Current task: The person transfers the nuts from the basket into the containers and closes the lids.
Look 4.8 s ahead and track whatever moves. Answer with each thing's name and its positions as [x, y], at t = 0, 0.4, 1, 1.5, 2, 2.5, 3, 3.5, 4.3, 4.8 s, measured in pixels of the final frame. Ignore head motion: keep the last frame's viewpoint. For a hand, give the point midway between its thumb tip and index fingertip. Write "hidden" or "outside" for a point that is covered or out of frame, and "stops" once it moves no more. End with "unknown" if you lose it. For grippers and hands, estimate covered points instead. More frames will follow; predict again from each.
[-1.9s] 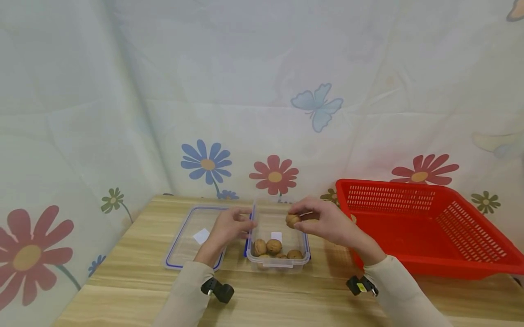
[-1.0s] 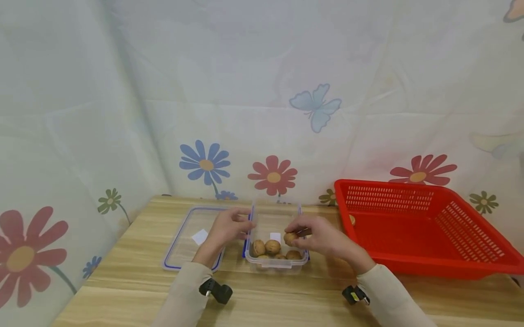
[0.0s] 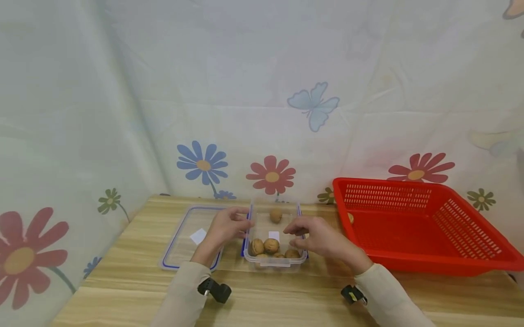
brown walnut: [350, 218] [350, 218] [350, 218] [350, 218] [350, 218] [350, 218] [350, 218] [350, 218] [358, 224] [360, 212]
right hand: [282, 236] [287, 229] [307, 205] [328, 185] [340, 183] [343, 193] [343, 205] [341, 215] [345, 221] [348, 211]

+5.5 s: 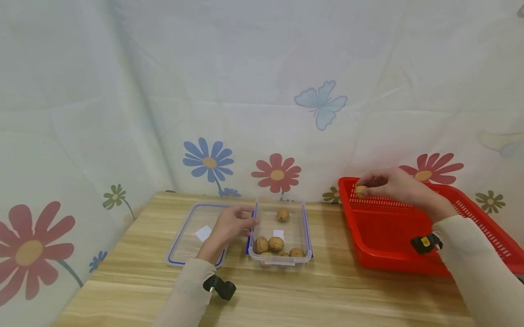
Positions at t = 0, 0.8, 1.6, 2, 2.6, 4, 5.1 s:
brown walnut: [361, 192] [331, 197] [301, 217] [298, 224] [294, 235] hidden [287, 224]
left hand: [251, 214] [251, 214] [252, 214] [252, 214] [252, 214] [247, 209] [187, 203]
right hand: [350, 190] [323, 195] [294, 215] [291, 221] [287, 232] [276, 228] [216, 213]

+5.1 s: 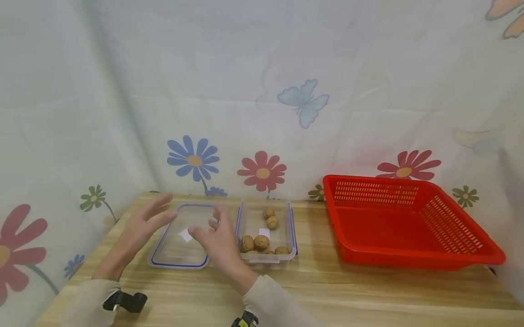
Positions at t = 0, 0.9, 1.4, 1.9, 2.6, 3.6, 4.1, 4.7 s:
clear plastic lid with blue rim: [185, 235] [188, 235] [175, 233] [173, 223] [212, 212] [261, 206] [266, 206] [268, 197]
left hand: [171, 203] [166, 221] [152, 219] [148, 207] [182, 197] [229, 192] [231, 194] [232, 194]
right hand: [200, 213] [204, 229] [202, 229] [202, 219] [238, 204] [283, 199] [290, 195] [290, 195]

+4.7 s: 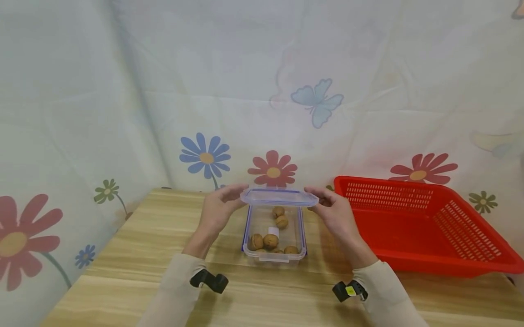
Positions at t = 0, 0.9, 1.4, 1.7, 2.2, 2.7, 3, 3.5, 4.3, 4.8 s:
clear plastic lid with blue rim: [279, 196] [280, 189] [278, 199] [278, 204] [277, 213] [275, 218] [275, 218] [274, 220] stops
left hand: [243, 192] [247, 190] [248, 188] [249, 193] [249, 201] [248, 205] [248, 206] [249, 209] stops
right hand: [301, 194] [301, 191] [301, 190] [300, 194] [297, 202] [294, 207] [293, 207] [293, 208] stops

